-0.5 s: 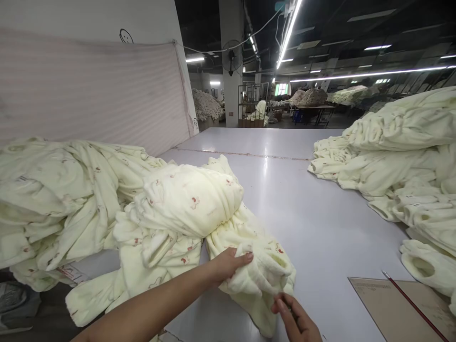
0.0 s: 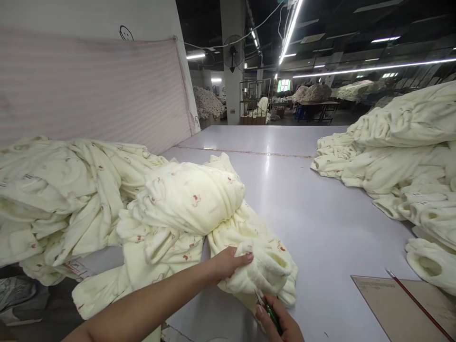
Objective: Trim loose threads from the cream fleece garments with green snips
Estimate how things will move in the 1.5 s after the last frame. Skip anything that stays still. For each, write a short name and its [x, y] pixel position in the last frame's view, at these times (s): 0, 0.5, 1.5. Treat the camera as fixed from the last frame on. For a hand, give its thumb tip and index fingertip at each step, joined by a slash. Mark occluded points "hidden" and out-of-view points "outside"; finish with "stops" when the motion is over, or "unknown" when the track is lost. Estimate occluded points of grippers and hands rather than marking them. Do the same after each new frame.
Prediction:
green thread snips: hidden [259, 272] [304, 297]
left hand: [253, 249]/[251, 258] [221, 197]/[218, 179] [187, 180]/[188, 180]

